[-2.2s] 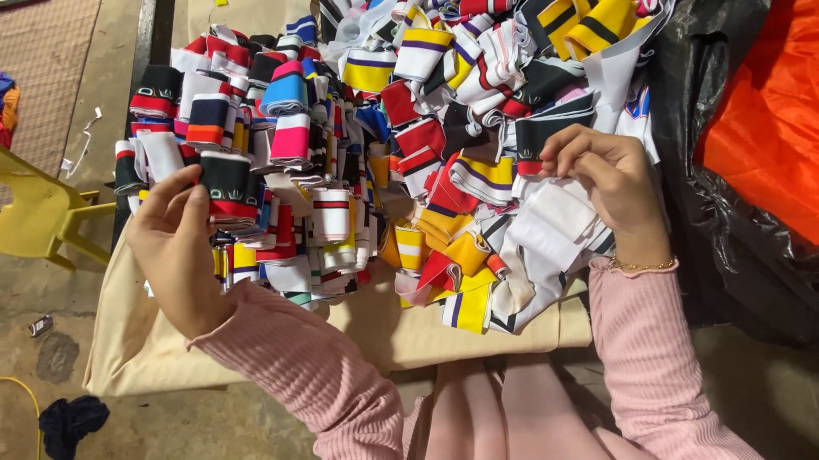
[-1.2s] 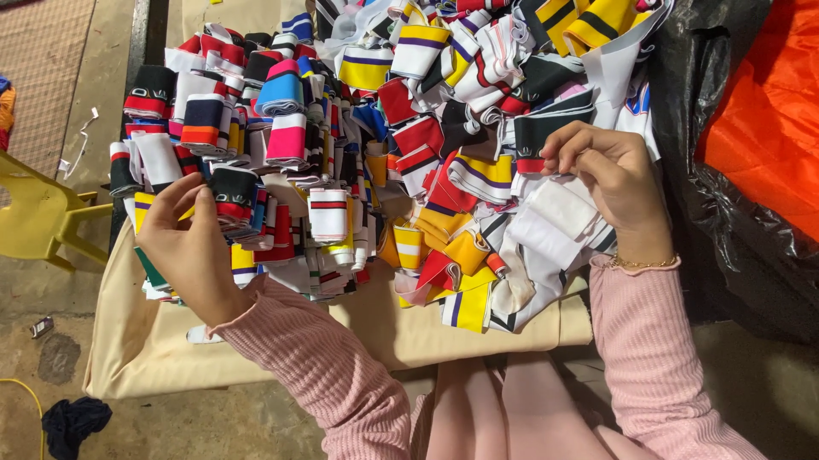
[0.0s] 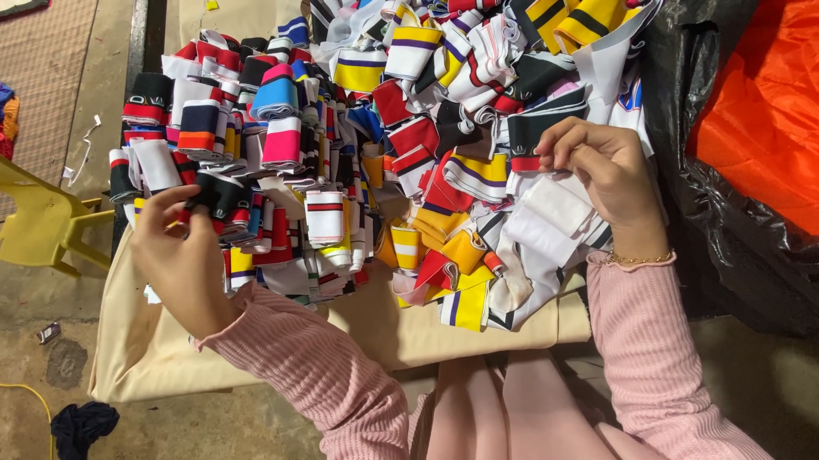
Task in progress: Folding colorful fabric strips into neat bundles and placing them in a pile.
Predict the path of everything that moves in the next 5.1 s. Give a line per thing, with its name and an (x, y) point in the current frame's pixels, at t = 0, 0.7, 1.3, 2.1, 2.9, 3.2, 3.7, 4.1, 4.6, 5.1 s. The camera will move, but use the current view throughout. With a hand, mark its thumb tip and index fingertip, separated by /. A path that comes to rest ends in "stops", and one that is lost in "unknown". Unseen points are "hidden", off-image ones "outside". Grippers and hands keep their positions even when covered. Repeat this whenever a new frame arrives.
black and red fabric bundle with white logo: (526, 143) (524, 146) (521, 154) (523, 154) (367, 173) (226, 199) (237, 194) (239, 196) (236, 200) (227, 199)
left hand: (197, 216)/(199, 191) (507, 173)/(501, 146) (262, 203)/(207, 182) (239, 194)/(225, 183) (377, 169)/(343, 144) (210, 188)/(202, 182) (225, 181)/(205, 170) (229, 190)/(206, 185) (221, 194)/(197, 187) (212, 198)/(194, 195)
right hand: (567, 156)/(558, 169) (528, 162)/(521, 155) (533, 161)/(527, 155) (536, 158)/(527, 153) (532, 177)/(516, 156) (534, 174)/(519, 163) (537, 171)/(523, 164) (535, 172)/(523, 166) (536, 172)/(524, 167) (517, 169)/(510, 160)

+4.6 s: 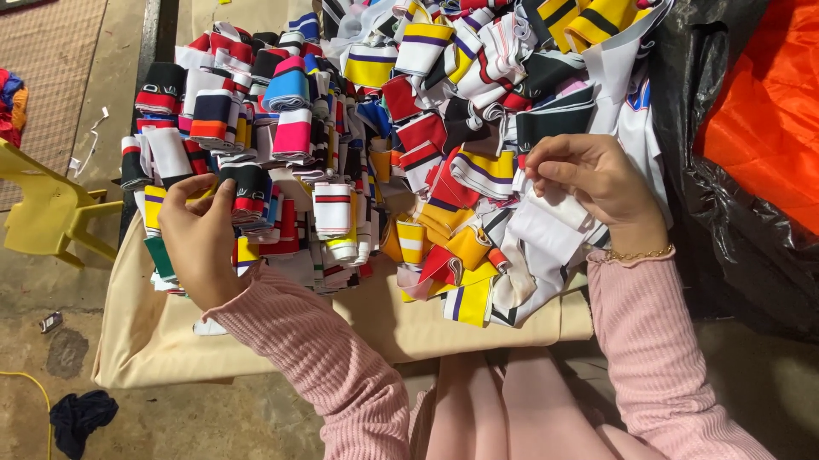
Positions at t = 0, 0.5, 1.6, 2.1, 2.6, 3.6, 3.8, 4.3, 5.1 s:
yellow and white fabric strip with purple stripe: (484, 172) (484, 172) (481, 168) (500, 172) (544, 144) (541, 163) (544, 165) (469, 126) (463, 172)
left hand: (230, 183)/(206, 175) (220, 187)/(203, 184) (279, 185)/(210, 154) (494, 132)/(494, 106) (553, 182)/(535, 149) (534, 186)/(540, 173) (507, 218)/(525, 206) (384, 185)/(421, 113) (448, 141)/(467, 95)
right hand: (541, 169)/(529, 164) (522, 166)/(516, 156) (492, 195)/(495, 169) (511, 162)/(513, 154) (577, 113)/(593, 105) (600, 111)/(596, 103) (621, 100)/(616, 93) (630, 98)/(631, 86) (476, 218)/(465, 188)

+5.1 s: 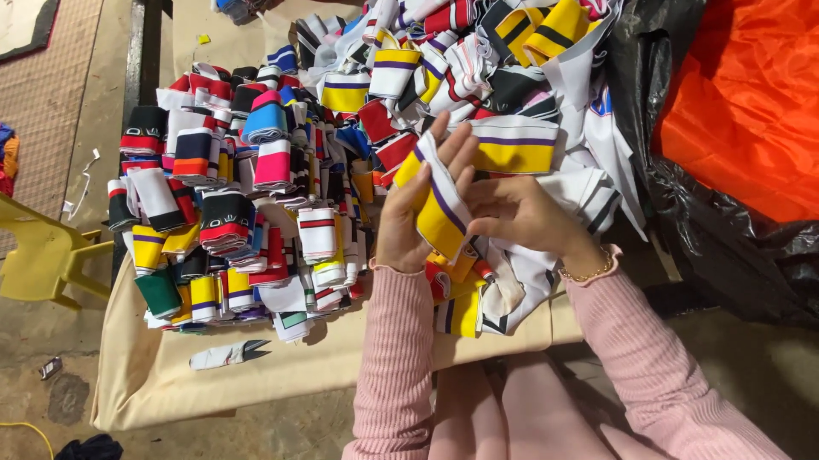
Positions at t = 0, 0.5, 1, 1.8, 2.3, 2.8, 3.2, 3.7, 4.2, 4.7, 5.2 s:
yellow and white fabric strip with purple stripe: (442, 192) (497, 165) (508, 173) (519, 200) (523, 205) (523, 214) (524, 219) (520, 213) (517, 212) (497, 209) (498, 208)
left hand: (426, 162)/(442, 118) (468, 173)/(493, 173) (503, 206)/(505, 196) (519, 253)/(503, 265) (519, 240)/(511, 252) (533, 232)/(519, 250) (524, 212)/(514, 203) (521, 211)/(515, 222) (520, 207)/(520, 213) (503, 175)/(500, 167) (493, 175)/(488, 156)
right hand: (460, 234)/(448, 205) (506, 151)/(501, 153) (521, 142)/(512, 143) (511, 152)/(506, 150) (513, 145)/(503, 154) (513, 146)/(503, 153) (512, 146)/(501, 154) (508, 151)/(502, 156) (507, 155)/(501, 154) (504, 153)/(484, 165) (500, 164)/(488, 154)

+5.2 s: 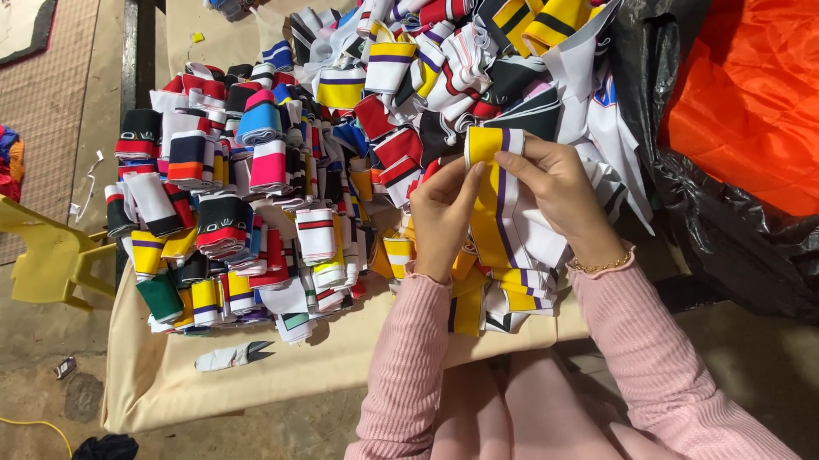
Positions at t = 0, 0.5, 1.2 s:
left hand: (487, 168)/(481, 148) (460, 167)/(470, 146) (474, 173)/(479, 153)
right hand: (494, 156)/(481, 146) (509, 170)/(479, 165) (504, 158)/(498, 143)

